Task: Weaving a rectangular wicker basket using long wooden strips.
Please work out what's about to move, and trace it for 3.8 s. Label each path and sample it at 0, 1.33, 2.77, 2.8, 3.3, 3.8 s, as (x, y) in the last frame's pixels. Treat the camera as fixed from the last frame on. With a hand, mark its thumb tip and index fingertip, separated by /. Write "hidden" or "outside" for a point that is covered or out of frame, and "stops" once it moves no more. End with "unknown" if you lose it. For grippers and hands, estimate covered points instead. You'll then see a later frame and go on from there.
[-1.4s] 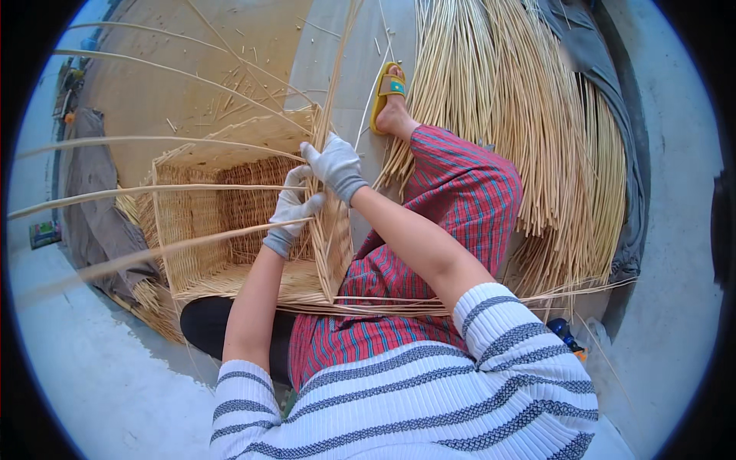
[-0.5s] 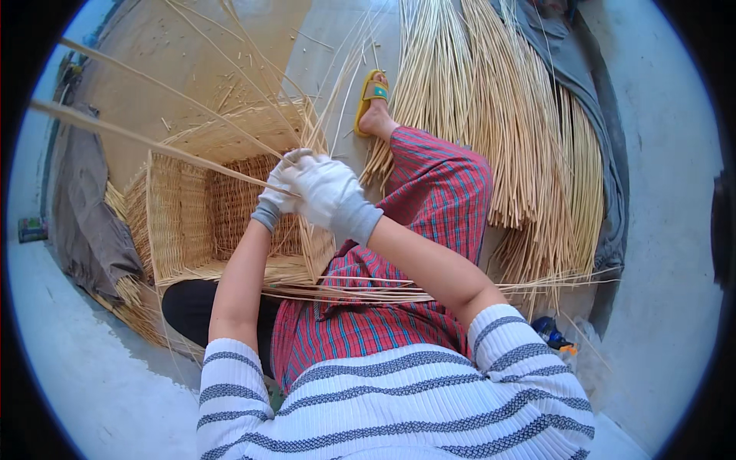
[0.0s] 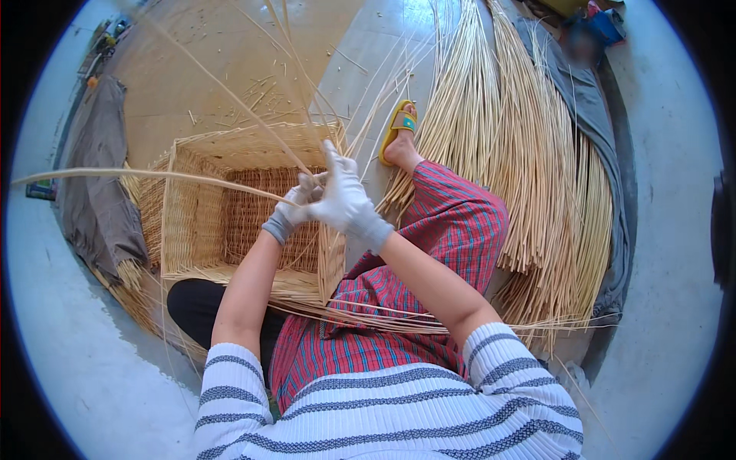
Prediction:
rectangular wicker basket: (253, 216) (281, 190) (264, 205) (262, 207) (262, 206) (266, 201)
left hand: (310, 180)/(334, 173) (355, 176)/(352, 163) (328, 184)/(327, 157) (327, 184)/(328, 156) (321, 167)/(331, 160) (323, 160)/(337, 151)
right hand: (303, 190)/(327, 150) (404, 115)/(409, 106) (318, 140)/(301, 114) (317, 138)/(297, 116) (326, 140)/(332, 139) (360, 154)/(360, 149)

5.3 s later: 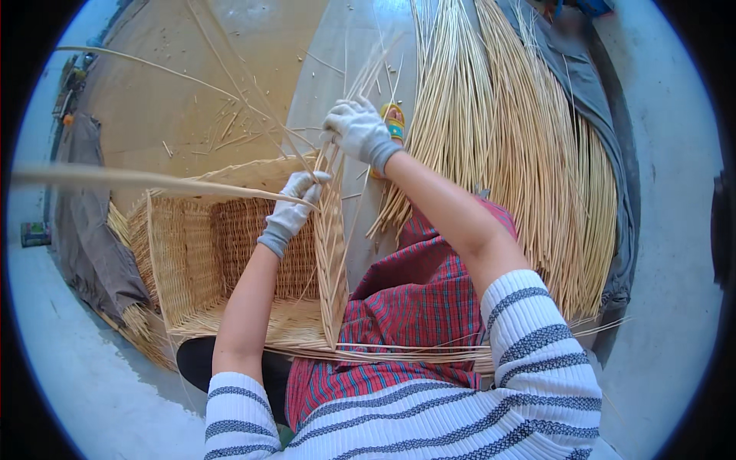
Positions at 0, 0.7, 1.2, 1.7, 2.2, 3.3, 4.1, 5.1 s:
rectangular wicker basket: (247, 255) (247, 248) (245, 255) (246, 255) (236, 260) (247, 254) (260, 241) (203, 195)
left hand: (319, 189)/(326, 179) (328, 186)/(334, 181) (323, 187)/(319, 162) (323, 188)/(333, 173) (321, 185)/(327, 170) (329, 184)/(314, 153) (294, 339)/(302, 329) (140, 279)/(133, 265)
right hand: (331, 136)/(329, 127) (358, 140)/(356, 126) (330, 114)/(338, 99) (326, 119)/(332, 121) (301, 194)/(308, 149) (322, 130)/(321, 140) (363, 130)/(367, 127) (270, 72)/(269, 88)

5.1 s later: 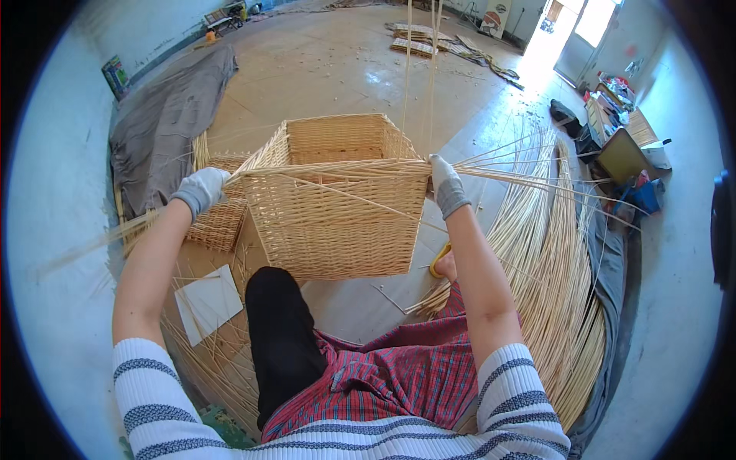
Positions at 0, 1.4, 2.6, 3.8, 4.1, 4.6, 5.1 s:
rectangular wicker basket: (333, 190) (327, 220) (328, 219) (327, 213) stops
left hand: (222, 196)/(226, 181) (254, 267)/(247, 264) (348, 277)/(351, 267) (381, 285)/(387, 267) (386, 282)/(387, 270) (386, 278)/(385, 268) (386, 275)/(380, 268)
right hand: (429, 153)/(420, 162) (411, 264)/(404, 267) (392, 266)/(395, 260) (423, 285)/(410, 296) (424, 276)/(418, 288) (402, 299)/(395, 306) (392, 299)/(392, 283)

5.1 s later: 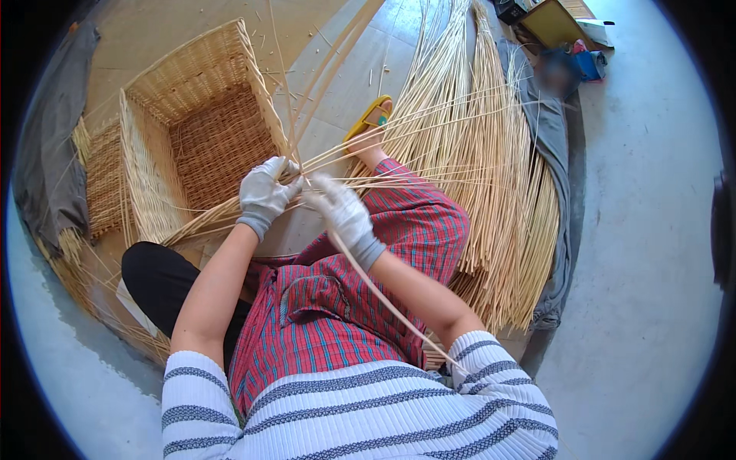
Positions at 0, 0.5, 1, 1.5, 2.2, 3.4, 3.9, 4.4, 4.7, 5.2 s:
left hand: (301, 179)/(292, 173) (307, 180)/(298, 172) (311, 180)/(298, 173) (277, 149)/(282, 136) (290, 189)/(292, 135) (288, 201)/(302, 173) (283, 196)/(302, 173) (290, 193)/(306, 172) (287, 196)/(308, 175) (292, 191)/(305, 177)
right hand: (317, 205)/(309, 187) (310, 156)/(305, 147) (302, 150)/(283, 114) (313, 166)/(318, 162) (309, 159)/(319, 160) (359, 147)/(363, 147) (293, 150)/(263, 140) (317, 152)/(297, 133) (303, 142)/(285, 118) (307, 130)/(285, 106)

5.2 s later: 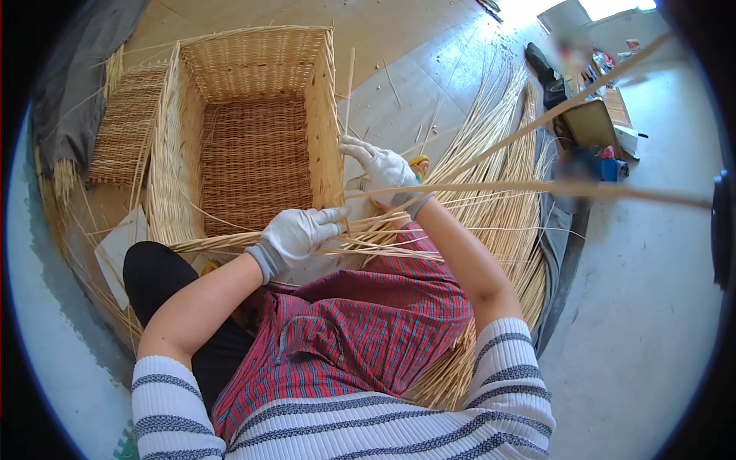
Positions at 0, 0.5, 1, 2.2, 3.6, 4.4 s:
rectangular wicker basket: (251, 140) (252, 145) (264, 149) (266, 137) (251, 151) (254, 155)
left hand: (323, 237)/(340, 229) (314, 234)/(337, 226) (315, 236)/(331, 222) (324, 237)/(325, 225) (340, 207)/(319, 187) (348, 216)/(337, 179)
right hand: (354, 180)/(343, 148) (348, 174)/(354, 156) (393, 216)/(371, 238) (313, 174)/(320, 179) (321, 235)/(341, 215) (358, 104)/(353, 99)

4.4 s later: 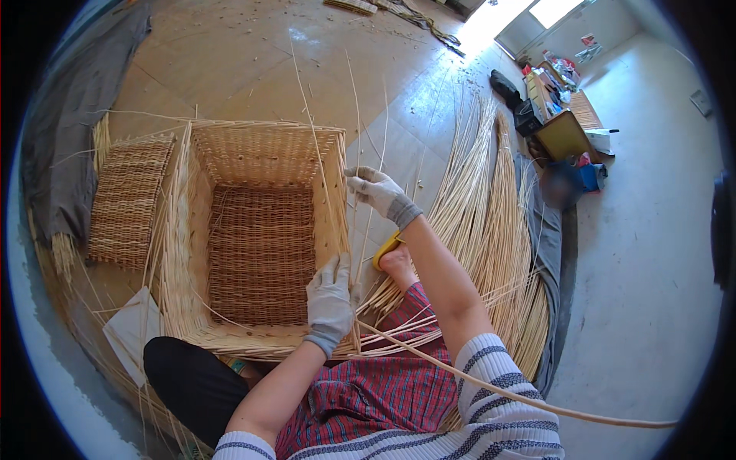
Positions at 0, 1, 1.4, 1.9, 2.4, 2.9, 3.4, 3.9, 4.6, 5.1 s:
rectangular wicker basket: (260, 239) (257, 241) (256, 247) (258, 246) (265, 248) (269, 249) (263, 237) (254, 243) (263, 253) (281, 273)
left hand: (358, 287)/(342, 255) (356, 282)/(341, 252) (353, 281)/(337, 247) (335, 244)/(326, 242) (295, 215)/(275, 195) (312, 269)/(324, 263) (337, 231)/(328, 233) (323, 229)/(317, 231) (355, 341)/(341, 305) (331, 380)/(323, 343)
right hand: (350, 179)/(344, 173) (346, 211)/(344, 198) (405, 200)/(381, 213) (337, 370)/(344, 335) (314, 331)/(343, 292) (316, 349)/(323, 335) (334, 352)/(335, 327) (401, 234)/(400, 230) (395, 324)/(394, 321) (392, 364)/(395, 363)

